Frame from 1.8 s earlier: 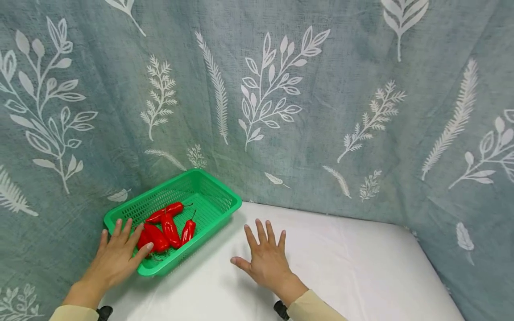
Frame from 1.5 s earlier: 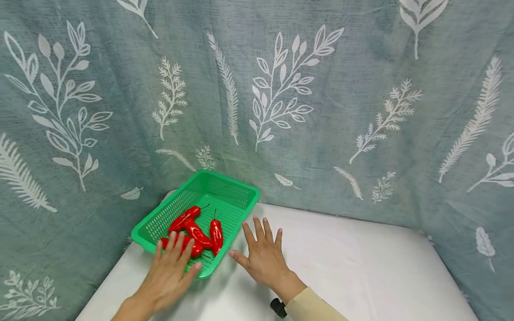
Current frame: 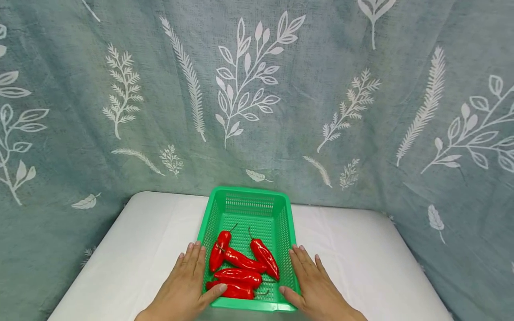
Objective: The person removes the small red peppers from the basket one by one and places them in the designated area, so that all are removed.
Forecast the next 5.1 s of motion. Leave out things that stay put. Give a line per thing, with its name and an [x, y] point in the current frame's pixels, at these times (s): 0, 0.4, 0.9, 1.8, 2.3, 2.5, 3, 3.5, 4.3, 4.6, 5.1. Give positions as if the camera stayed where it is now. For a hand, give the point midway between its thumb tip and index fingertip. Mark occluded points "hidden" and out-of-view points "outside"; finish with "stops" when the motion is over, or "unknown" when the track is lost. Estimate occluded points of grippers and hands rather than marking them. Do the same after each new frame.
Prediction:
small red pepper: [243, 260] [243, 261] [243, 261] [243, 261] [243, 261] [243, 261] [233, 258] [237, 251] [235, 251] [240, 247] [250, 227]
small red pepper: [265, 258] [276, 247] stops
right hand: [291, 264] [290, 264] [291, 263] [282, 246] [234, 236] [230, 239] [233, 252] [240, 245] [238, 247] [237, 235] [252, 215]

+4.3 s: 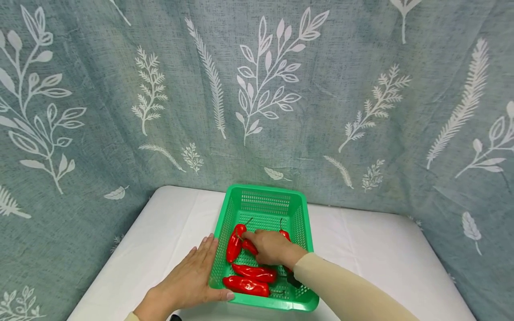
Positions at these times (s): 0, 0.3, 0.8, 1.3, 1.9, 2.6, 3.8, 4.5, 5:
small red pepper: [251, 248] [257, 244] [270, 226] [325, 210] [332, 228] [328, 230] [329, 233] [326, 229] [326, 229]
right hand: [255, 245] [253, 232] [269, 214] [325, 196] [332, 216] [330, 220] [333, 223] [328, 208] [289, 203]

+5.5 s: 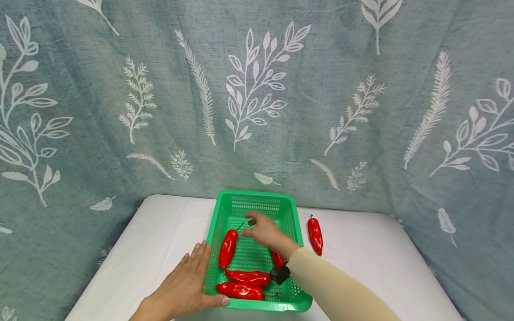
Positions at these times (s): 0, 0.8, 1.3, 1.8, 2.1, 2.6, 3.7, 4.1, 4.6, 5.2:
small red pepper: [228, 249] [227, 248] [225, 249] [233, 231] [242, 224] [267, 218] [330, 220] [334, 222] [334, 230] [331, 232]
right hand: [248, 222] [240, 236] [230, 235] [238, 219] [247, 212] [271, 206] [329, 209] [333, 213] [335, 222] [332, 223]

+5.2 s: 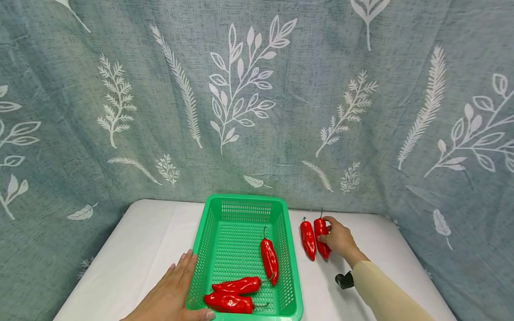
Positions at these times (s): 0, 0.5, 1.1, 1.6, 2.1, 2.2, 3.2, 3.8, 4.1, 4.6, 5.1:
small red pepper: [322, 238] [319, 239] [318, 236] [308, 239] stops
small red pepper: [239, 286] [239, 286] [239, 286] [239, 286] [239, 286] [239, 286] [239, 286] [236, 281] [235, 281] [239, 270] [244, 265]
right hand: [325, 226] [323, 227] [325, 227] [329, 226] [313, 212] [302, 212] [237, 273] [245, 277] [247, 273] [248, 259] [250, 250]

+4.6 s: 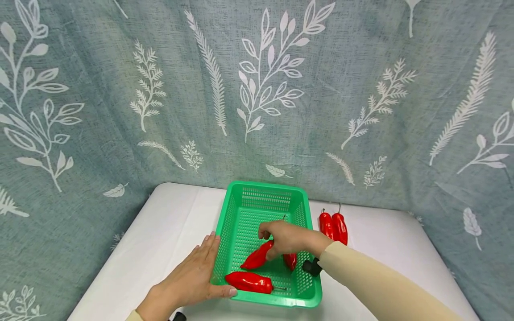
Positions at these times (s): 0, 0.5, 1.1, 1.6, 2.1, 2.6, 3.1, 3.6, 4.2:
small red pepper: [259, 256] [264, 252] [251, 254] [243, 254] [239, 248] [255, 230] [288, 218] [313, 217] [353, 213]
right hand: [269, 246] [271, 238] [256, 240] [246, 244] [241, 235] [256, 213] [287, 202] [312, 202] [346, 200]

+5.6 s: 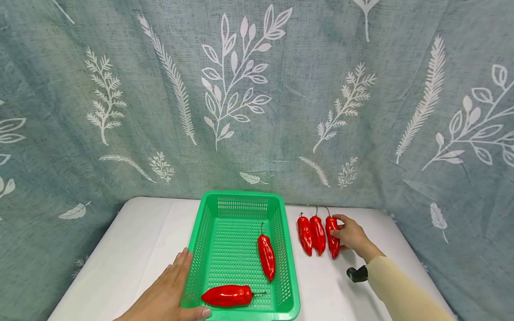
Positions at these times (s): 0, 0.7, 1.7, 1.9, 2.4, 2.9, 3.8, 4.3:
small red pepper: [333, 235] [330, 236] [321, 239] stops
small red pepper: [267, 258] [267, 258] [267, 258] [267, 258] [267, 258] [258, 270] [245, 268] [237, 265]
right hand: [335, 222] [337, 224] [316, 211] [291, 208] [261, 230] [257, 233] [248, 246] [243, 249]

